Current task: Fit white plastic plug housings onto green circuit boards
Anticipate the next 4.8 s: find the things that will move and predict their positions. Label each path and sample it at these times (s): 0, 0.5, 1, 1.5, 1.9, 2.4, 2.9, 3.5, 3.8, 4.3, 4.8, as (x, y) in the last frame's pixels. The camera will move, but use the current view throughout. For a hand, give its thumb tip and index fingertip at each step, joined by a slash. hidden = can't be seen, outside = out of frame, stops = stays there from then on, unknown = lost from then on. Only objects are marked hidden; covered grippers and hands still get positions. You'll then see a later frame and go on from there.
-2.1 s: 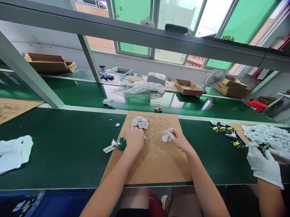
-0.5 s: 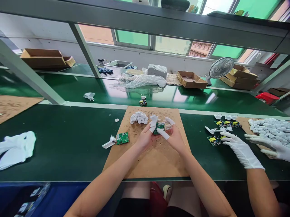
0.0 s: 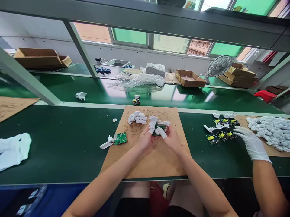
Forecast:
left hand: (157, 125)/(158, 122) (161, 128)/(159, 126) (163, 131)/(159, 130) (163, 133)/(161, 133) (163, 131)/(158, 134) (161, 128)/(159, 131) (161, 126)/(160, 131) (163, 133)/(164, 133) (160, 128)/(161, 129) (164, 134)/(164, 129) (159, 128)/(164, 128)
right hand: (158, 129)/(158, 126) (156, 132)/(157, 125) (158, 131)/(158, 127) (159, 129)/(159, 128) (159, 129)/(161, 128) (161, 125)/(159, 128) (157, 131)/(156, 125) (161, 130)/(158, 126) (158, 135)/(157, 126) (161, 130)/(158, 127) (159, 131)/(156, 126)

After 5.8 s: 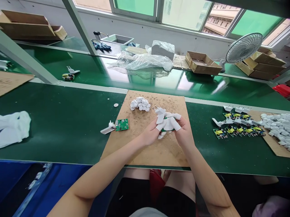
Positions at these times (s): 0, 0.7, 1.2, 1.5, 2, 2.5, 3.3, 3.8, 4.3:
left hand: (169, 120)/(169, 120) (169, 122)/(171, 122) (166, 120)/(170, 119) (167, 121)/(171, 119) (171, 124)/(172, 120) (169, 121)/(165, 124) (174, 131)/(170, 123) (170, 122)/(165, 121) (162, 119)/(167, 115)
right hand: (167, 118)/(164, 117) (169, 117)/(166, 120) (168, 119)/(166, 119) (166, 123)/(166, 118) (167, 128)/(164, 118) (166, 121)/(166, 120) (170, 119)/(172, 123) (164, 126)/(162, 119) (162, 130)/(161, 114)

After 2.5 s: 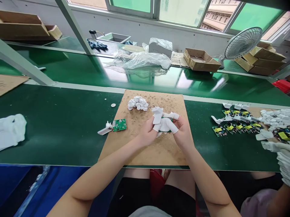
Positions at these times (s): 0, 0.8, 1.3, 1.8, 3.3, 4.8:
left hand: (166, 120)/(163, 123) (172, 130)/(168, 122) (167, 121)/(163, 120) (159, 118)/(165, 114) (170, 128)/(171, 120) (166, 120)/(167, 120)
right hand: (164, 120)/(164, 119) (167, 119)/(169, 122) (161, 126)/(160, 118) (159, 130)/(158, 114) (166, 117)/(168, 120) (161, 121)/(161, 117)

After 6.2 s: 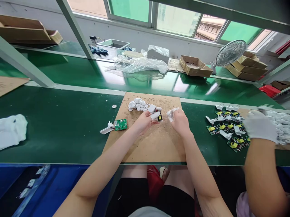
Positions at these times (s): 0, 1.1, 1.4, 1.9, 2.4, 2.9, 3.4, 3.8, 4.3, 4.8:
green circuit board with white plug housing: (157, 115) (153, 109) (153, 110) (157, 113) (157, 116) (156, 115) (160, 118) (162, 121) (164, 121) (164, 123)
white putty pad: hidden (162, 134) (161, 131) (166, 119) (165, 117) (160, 117) (159, 120) (160, 122) (162, 122) (161, 124)
left hand: (161, 113)/(160, 111) (152, 103)/(151, 106) (153, 106)/(152, 105) (165, 117)/(160, 109) (166, 121)/(157, 111) (159, 114)/(158, 112) (160, 114)/(160, 113) (162, 119)/(162, 117) stops
right hand: (171, 117)/(170, 116) (162, 141)/(160, 136) (163, 133)/(160, 135) (165, 120)/(167, 117) (161, 117)/(165, 114) (160, 124)/(160, 111) (160, 125)/(164, 109) (159, 126)/(160, 116) (163, 127)/(163, 120) (161, 128)/(161, 120)

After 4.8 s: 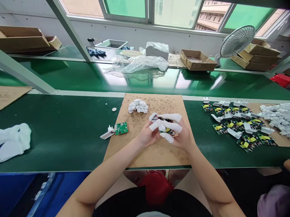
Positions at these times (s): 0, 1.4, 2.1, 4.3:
green circuit board with white plug housing: (165, 126) (163, 128) (166, 103) (114, 85)
green circuit board with white plug housing: (120, 129) (120, 129) (120, 129) (155, 112)
left hand: (163, 120)/(161, 120) (163, 123)/(162, 121) (160, 112)/(163, 113) (161, 114)/(155, 105)
right hand: (162, 132)/(161, 124) (159, 135)/(159, 121) (169, 94)/(166, 98) unknown

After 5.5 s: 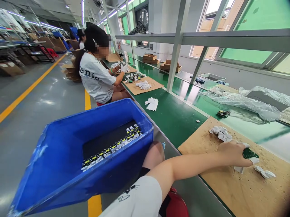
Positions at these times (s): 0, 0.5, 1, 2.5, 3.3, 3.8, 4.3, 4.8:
green circuit board with white plug housing: (249, 156) (249, 152) (257, 182) (278, 173) (264, 172) (279, 178) (277, 177) (280, 179)
white putty pad: hidden hidden hidden outside (270, 174) (270, 177) (265, 175) (270, 178)
left hand: (255, 164)/(250, 148) (248, 146)/(249, 146) (268, 185)/(266, 178) (279, 170)/(269, 158) (266, 160)/(265, 165) (279, 169)/(276, 170) (273, 170)/(276, 166) (275, 175)/(273, 170)

